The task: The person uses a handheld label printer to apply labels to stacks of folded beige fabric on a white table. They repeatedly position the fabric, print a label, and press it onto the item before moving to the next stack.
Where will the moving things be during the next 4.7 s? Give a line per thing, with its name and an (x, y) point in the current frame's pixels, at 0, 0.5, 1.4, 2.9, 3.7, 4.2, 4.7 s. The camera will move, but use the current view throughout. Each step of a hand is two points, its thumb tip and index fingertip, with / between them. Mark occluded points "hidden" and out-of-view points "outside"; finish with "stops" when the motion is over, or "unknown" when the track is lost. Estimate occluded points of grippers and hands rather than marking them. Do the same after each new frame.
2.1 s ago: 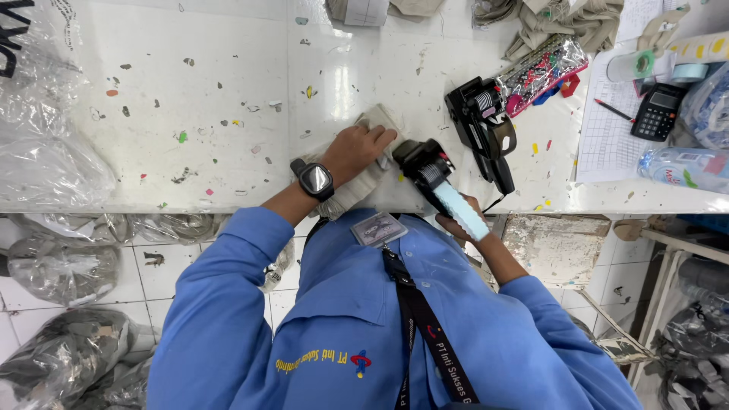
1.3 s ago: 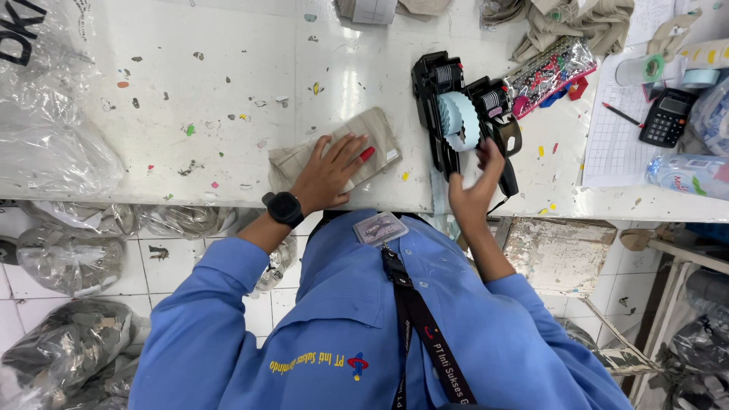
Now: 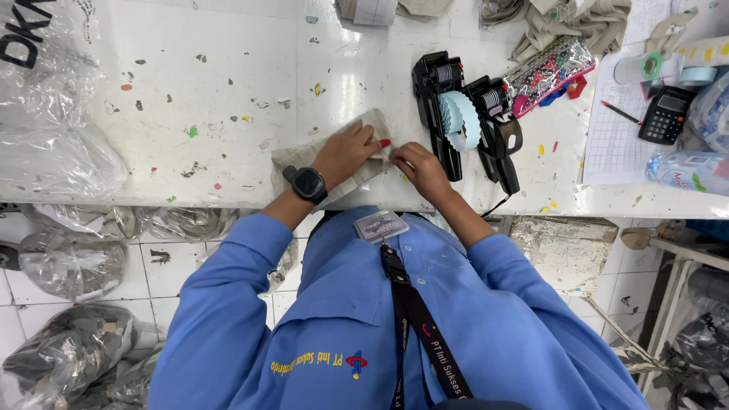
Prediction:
black label gun with dark roll cover: (496, 131) (496, 131) (496, 131) (416, 191) (413, 192) (431, 202) (425, 199)
bundle of folded beige fabric: (336, 157) (336, 158) (352, 160) (331, 163) (331, 162) stops
left hand: (372, 144)/(371, 147) (364, 148)/(373, 143) (372, 156)/(381, 149) (376, 178)/(380, 149) (377, 144)/(374, 145) (377, 146)/(371, 152) (367, 141)/(365, 147)
right hand: (393, 160)/(390, 156) (395, 164)/(393, 159) (483, 273)/(492, 282) (417, 230)/(428, 231) (419, 228)/(431, 226) (415, 223)/(429, 223) (422, 233)/(435, 239)

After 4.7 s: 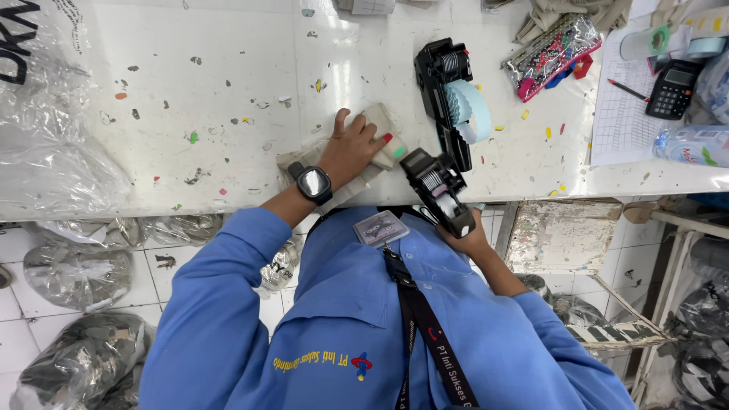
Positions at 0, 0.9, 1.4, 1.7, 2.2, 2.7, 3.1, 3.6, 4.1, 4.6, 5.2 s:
black label gun with dark roll cover: (437, 191) (435, 193) (424, 185) (423, 186) (443, 195) (446, 191) (443, 193) (432, 188) (429, 183) (442, 190) (441, 190)
right hand: (436, 226)/(450, 232) (434, 233)/(443, 229) (428, 224)/(435, 225) (429, 223)/(443, 229) (432, 219)/(442, 216) (441, 222)/(460, 232) (442, 231)/(449, 221) (435, 227)/(444, 223) (438, 218)/(428, 211) (439, 224)/(450, 224) (438, 223)/(445, 228)

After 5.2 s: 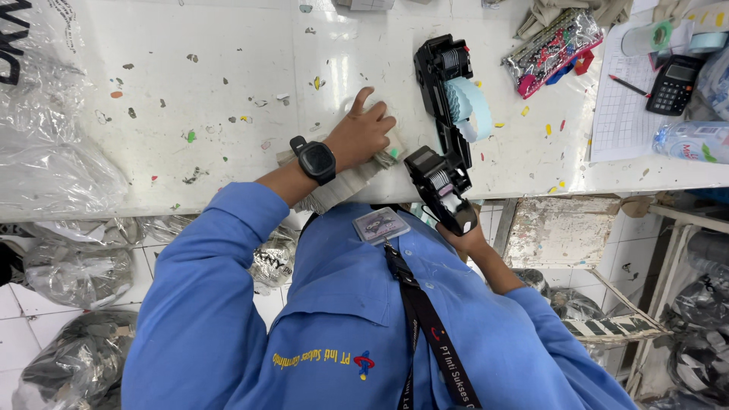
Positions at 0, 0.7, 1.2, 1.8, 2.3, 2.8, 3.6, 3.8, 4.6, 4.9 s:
black label gun with dark roll cover: (441, 189) (433, 183) (440, 190) (437, 187) (425, 180) (440, 191) (435, 188) (435, 186) (438, 192) (439, 193)
left hand: (382, 131)/(380, 138) (389, 129)/(384, 134) (372, 141)/(376, 139) (371, 146)/(378, 138) (384, 131)/(387, 137) (383, 137)/(385, 139) (374, 155)/(388, 137) (381, 141)/(388, 138) (373, 150)/(382, 142) (371, 157)/(381, 142)
right hand: (438, 222)/(445, 227) (422, 220)/(431, 218) (436, 229)/(444, 224) (435, 226)/(441, 216) (424, 215)/(435, 216) (430, 226)/(441, 226) (436, 227)/(454, 225) (419, 212)/(431, 220) (428, 226)/(441, 223) (434, 231)/(450, 235)

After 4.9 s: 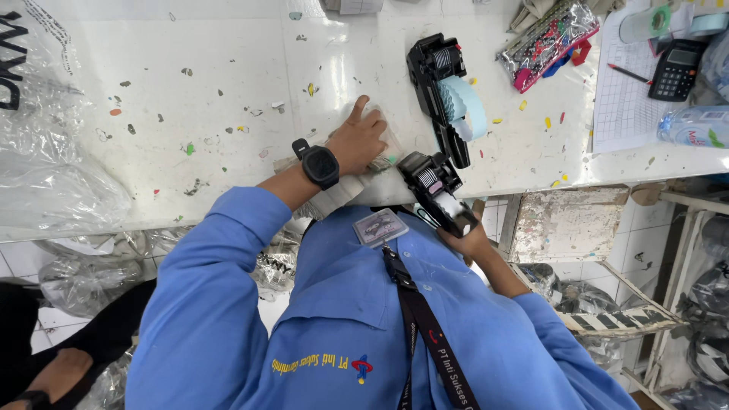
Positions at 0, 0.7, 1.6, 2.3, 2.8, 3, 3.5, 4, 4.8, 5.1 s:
black label gun with dark roll cover: (436, 192) (438, 188) (499, 170) (500, 163) (496, 218) (429, 195) (430, 187) stops
bundle of folded beige fabric: (339, 159) (338, 160) (335, 164) (328, 161) (326, 163) (325, 161) stops
left hand: (366, 160)/(376, 145) (375, 146)/(385, 140) (382, 189)/(391, 149) (375, 141)/(374, 140) (362, 147)/(369, 147) (359, 144)/(368, 141) (362, 144)/(372, 145) (358, 145)/(363, 146) (361, 142)/(364, 146) (363, 142)/(370, 145)
right hand: (434, 230)/(450, 233) (419, 216)/(435, 217) (494, 170)/(545, 152) (482, 193)/(498, 191) (459, 250)/(469, 238) (430, 226)/(444, 233) (407, 208)/(430, 203) (413, 216)/(426, 204) (396, 197)/(418, 197) (393, 200)/(424, 202)

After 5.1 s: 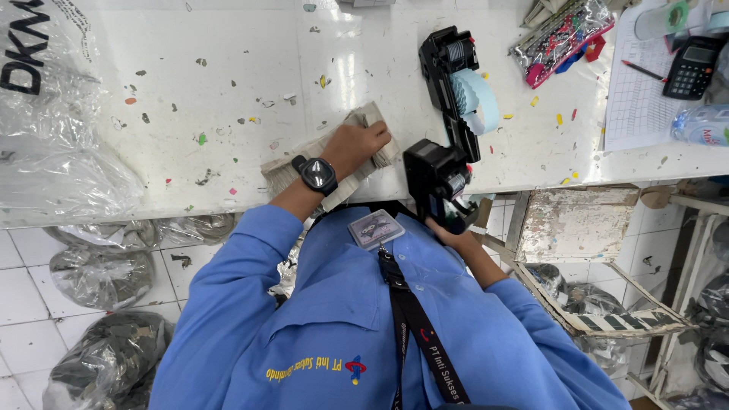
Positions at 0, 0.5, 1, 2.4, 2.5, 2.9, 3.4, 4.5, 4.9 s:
black label gun with dark roll cover: (440, 184) (433, 185) (429, 183) (424, 181) (439, 187) (440, 186) (431, 184) (429, 125) (427, 130)
bundle of folded beige fabric: (331, 157) (327, 159) (327, 159) (326, 159) (327, 162) (327, 163) (326, 162) (328, 175) (322, 177)
left hand: (374, 135)/(381, 139) (364, 141)/(373, 142) (372, 141)/(379, 140) (365, 142)/(379, 141) (361, 145)/(371, 144) (367, 142)/(372, 145) (366, 143)/(371, 146) (353, 159)/(357, 164) (304, 198)/(312, 200)
right hand: (403, 195)/(433, 198) (440, 221)/(449, 219) (411, 214)/(428, 198) (421, 226)/(438, 202) (430, 228)/(447, 212) (427, 222)/(446, 212) (409, 210)/(434, 199) (423, 161)/(438, 148) (428, 177)/(428, 168)

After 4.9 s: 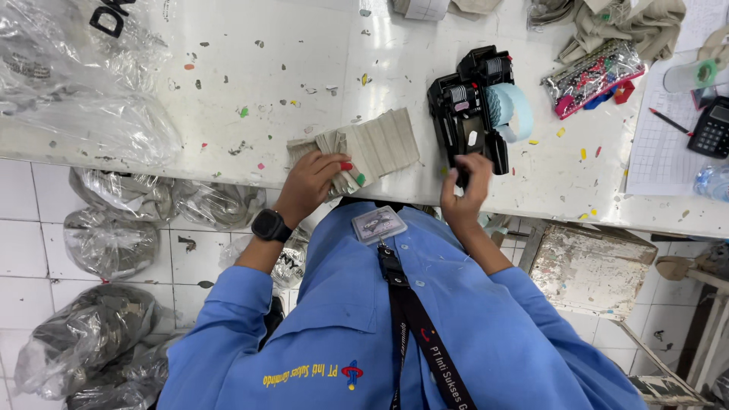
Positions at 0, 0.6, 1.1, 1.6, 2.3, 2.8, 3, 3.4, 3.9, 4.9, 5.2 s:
black label gun with dark roll cover: (460, 128) (459, 131) (459, 131) (459, 131) (459, 131) (459, 131) (459, 131) (459, 131) (460, 121) (458, 168) (452, 169)
bundle of folded beige fabric: (355, 151) (356, 157) (369, 136) (377, 135) (371, 132) (362, 137) (361, 129) (367, 118) (371, 103) (379, 100) (377, 105)
left hand: (335, 168)/(342, 171) (352, 166)/(305, 128) (356, 139)/(334, 135) (378, 161)/(351, 115) (371, 150)/(349, 129) (352, 153)/(349, 104) (363, 110)/(339, 75) (388, 79)/(358, 52) (419, 55)/(409, 51) (390, 109)/(388, 109) (389, 109)/(383, 115)
right hand: (455, 168)/(457, 157) (367, 162)/(395, 145) (388, 133)/(404, 109) (379, 161)/(395, 127) (385, 147)/(387, 120) (367, 166)/(361, 124) (370, 119)/(423, 58) (389, 94)/(421, 64) (456, 154)/(486, 137) (461, 171)/(464, 176) (467, 185)/(472, 181)

